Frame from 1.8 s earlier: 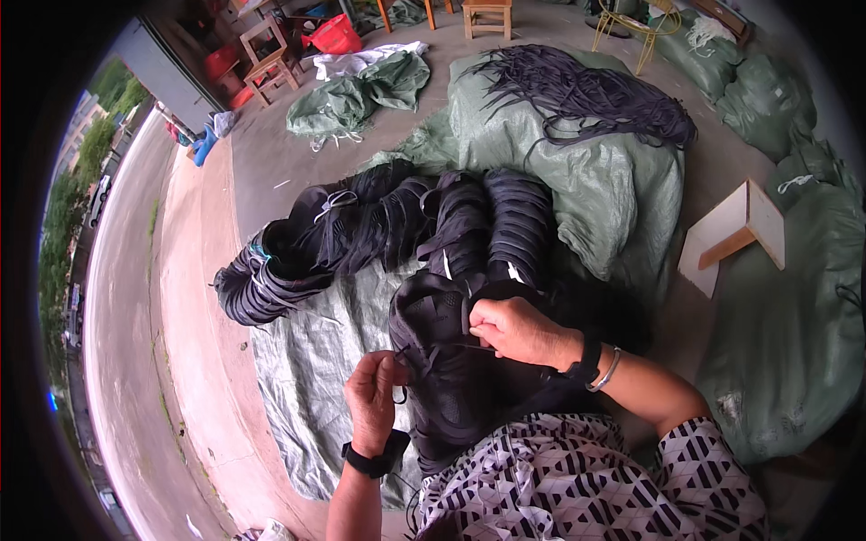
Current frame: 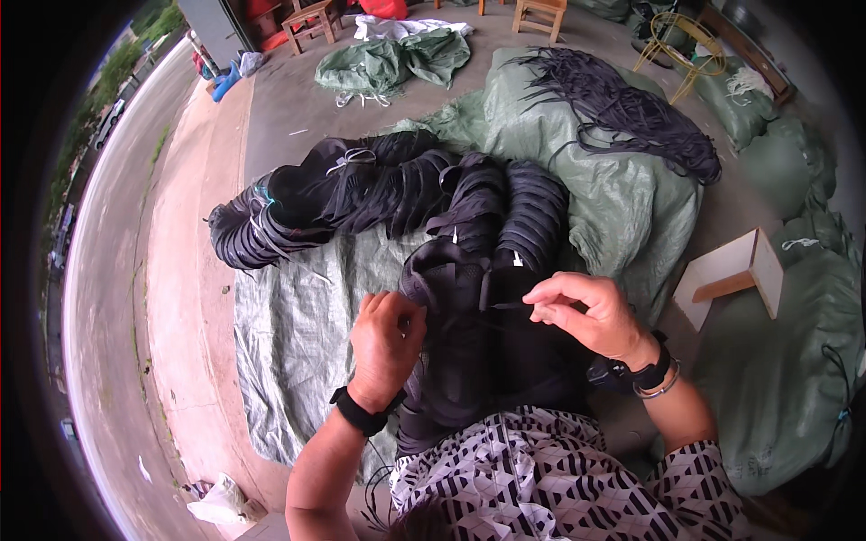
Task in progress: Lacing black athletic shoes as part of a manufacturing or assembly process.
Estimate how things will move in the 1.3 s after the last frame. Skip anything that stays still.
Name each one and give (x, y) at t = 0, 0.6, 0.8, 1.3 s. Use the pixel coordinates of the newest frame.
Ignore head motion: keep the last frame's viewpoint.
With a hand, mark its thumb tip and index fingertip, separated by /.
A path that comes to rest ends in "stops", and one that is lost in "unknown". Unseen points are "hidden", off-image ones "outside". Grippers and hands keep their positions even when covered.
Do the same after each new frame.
black shoelace: (460, 311) (441, 321) (451, 317) (428, 310)
black shoe upper: (448, 331) (448, 339) (445, 339) (438, 347)
left hand: (422, 308)/(412, 313) (414, 326)/(415, 311) (441, 302)/(433, 300) (418, 278)/(423, 288)
right hand: (546, 310)/(536, 299) (491, 315)/(489, 305) (486, 315)/(489, 307) (447, 285)/(442, 289)

